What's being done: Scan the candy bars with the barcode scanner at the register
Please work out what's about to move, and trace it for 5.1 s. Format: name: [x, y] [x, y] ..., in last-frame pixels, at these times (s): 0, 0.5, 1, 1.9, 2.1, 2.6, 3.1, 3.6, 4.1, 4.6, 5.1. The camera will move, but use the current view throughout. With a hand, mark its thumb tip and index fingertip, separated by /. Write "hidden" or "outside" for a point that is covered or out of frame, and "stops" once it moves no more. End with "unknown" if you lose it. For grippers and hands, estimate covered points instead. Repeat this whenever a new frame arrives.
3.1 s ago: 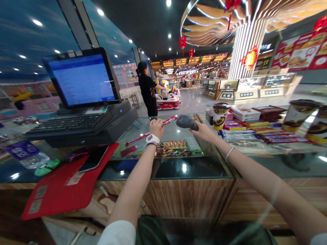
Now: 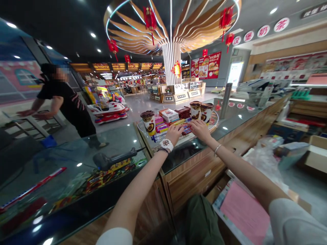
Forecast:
long red candy bar: [35, 188] [35, 188] [35, 188] [35, 188] [35, 188] [35, 188] [35, 188] [35, 188] [45, 196] [48, 199] [47, 183]
left hand: [180, 132]/[184, 130] [183, 127]/[187, 128] [183, 129]/[186, 127] [175, 132]/[175, 127] [164, 136]/[165, 129] [117, 152]/[118, 142] [58, 184]/[60, 173] [33, 202]/[36, 189] [40, 205]/[43, 193] [29, 210]/[47, 197] [30, 200]/[47, 181]
right hand: [190, 127]/[187, 125] [193, 126]/[188, 126] [192, 127]/[187, 124] [183, 131]/[182, 124] [172, 134]/[169, 125] [132, 153]/[125, 140] [74, 182]/[59, 171] [60, 192]/[47, 182] [55, 196]/[42, 190] [54, 194]/[50, 196] [53, 182]/[46, 184]

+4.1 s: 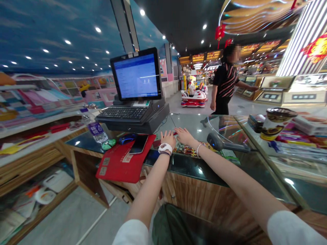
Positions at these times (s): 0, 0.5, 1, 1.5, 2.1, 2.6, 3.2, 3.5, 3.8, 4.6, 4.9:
long red candy bar: [174, 134] [175, 136] [180, 128] [210, 121] [224, 118] [224, 120] [221, 122] [221, 122] [222, 122] [225, 122] [216, 118]
left hand: [174, 137]/[174, 132] [171, 137]/[175, 135] [176, 132]/[182, 127] [207, 125]/[212, 121] [223, 121]/[227, 120] [221, 122]/[225, 119] [218, 123]/[222, 122] [218, 123]/[224, 123] [218, 123]/[225, 123] [219, 125]/[227, 123] [212, 122]/[219, 118]
right hand: [178, 137]/[173, 130] [179, 136]/[176, 136] [186, 129]/[181, 128] [217, 125]/[212, 122] [231, 122]/[225, 119] [235, 121]/[232, 119] [235, 119]/[233, 122] [234, 119]/[236, 123] [235, 118]/[238, 122] [236, 118]/[238, 122] [236, 118]/[235, 118]

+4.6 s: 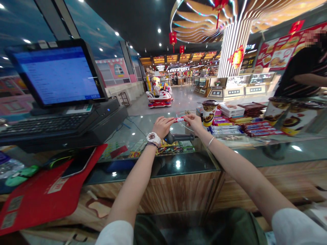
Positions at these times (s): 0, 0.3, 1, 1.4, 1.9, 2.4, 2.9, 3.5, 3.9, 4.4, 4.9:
black handheld barcode scanner: [174, 137] [174, 137] [172, 137] [171, 136] [179, 119] [177, 123] [177, 123] [173, 130] [171, 136] [172, 132] [172, 132]
long red candy bar: [176, 120] [170, 118] [166, 119] [165, 117] [158, 119] [157, 119] [158, 119] [160, 117] [163, 117] [175, 118] [203, 126]
left hand: [170, 124]/[176, 121] [165, 122]/[171, 118] [162, 123]/[167, 119] [161, 122]/[166, 118] [155, 123]/[159, 120] [154, 123]/[159, 120] [155, 123]/[159, 120] [157, 121]/[162, 117] [160, 120]/[165, 117] [171, 122]/[176, 118] [197, 129]/[203, 127]
right hand: [182, 115]/[185, 118] [181, 115]/[183, 115] [178, 144]/[173, 135] [178, 142]/[174, 134] [180, 126]/[182, 123] [178, 130]/[180, 127] [178, 130]/[180, 127] [177, 137]/[173, 129] [175, 142]/[172, 134] [184, 126]/[180, 119] [208, 128]/[203, 125]

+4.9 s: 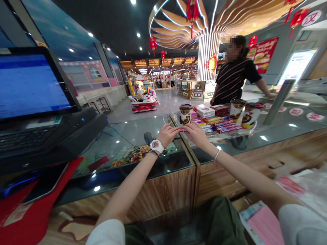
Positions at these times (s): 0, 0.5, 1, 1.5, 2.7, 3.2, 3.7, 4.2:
long red candy bar: [180, 129] [205, 127] [224, 124] [226, 123] [224, 125] hidden hidden hidden
left hand: [176, 133]/[181, 130] [198, 130]/[203, 128] [218, 128]/[219, 129] [219, 125]/[225, 124] [223, 128]/[224, 122] [207, 128]/[208, 121] [171, 127]/[173, 122] [151, 130]/[153, 128]
right hand: [185, 131]/[180, 129] [216, 127]/[211, 124] [234, 123]/[229, 124] [234, 122]/[230, 121] [228, 124]/[226, 121] [224, 123]/[223, 117] [186, 114]/[184, 107] [158, 132]/[162, 134]

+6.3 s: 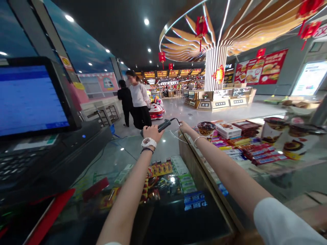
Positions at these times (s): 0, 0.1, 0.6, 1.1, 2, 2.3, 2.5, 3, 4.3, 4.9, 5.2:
black handheld barcode scanner: [159, 128] [158, 126] [148, 124] [132, 111] [144, 171] [166, 164] [173, 161] [175, 160] [167, 164] stops
left hand: [165, 130]/[160, 130] [164, 127]/[159, 128] [152, 125]/[148, 127] [137, 113]/[135, 114] [139, 173]/[146, 164] [160, 165]/[167, 158] [171, 165]/[174, 155] [174, 162]/[174, 154] [165, 155]/[165, 145] [220, 150]/[222, 141] [215, 156]/[214, 148]

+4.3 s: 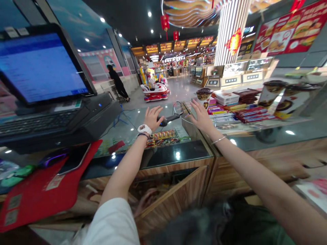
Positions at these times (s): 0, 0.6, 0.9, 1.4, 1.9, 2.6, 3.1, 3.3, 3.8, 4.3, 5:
black handheld barcode scanner: [169, 120] [169, 120] [169, 120] [169, 120] [169, 120] [169, 120] [169, 120] [169, 120] [169, 120] [161, 122] [161, 123]
white and blue candy bar: hidden [216, 115] [213, 117] [213, 118] [206, 114] [160, 116] [165, 117] [166, 115] [169, 113] [162, 109] [160, 110]
left hand: [163, 117]/[163, 110] [211, 112]/[213, 105] [207, 119]/[207, 113] [208, 120]/[207, 116] [203, 117]/[203, 114] [158, 117]/[159, 114] [160, 120]/[162, 114] [160, 119]/[161, 114] [161, 119]/[165, 114] [153, 115]/[156, 111] [152, 116]/[155, 112]
right hand: [191, 117]/[189, 105] [220, 112]/[219, 103] [219, 119]/[217, 111] [222, 118]/[218, 114] [213, 116]/[208, 113] [167, 118]/[160, 113] [170, 118]/[167, 111] [173, 111]/[175, 111] [174, 109]/[177, 112] [175, 125]/[166, 117] [172, 126]/[165, 120]

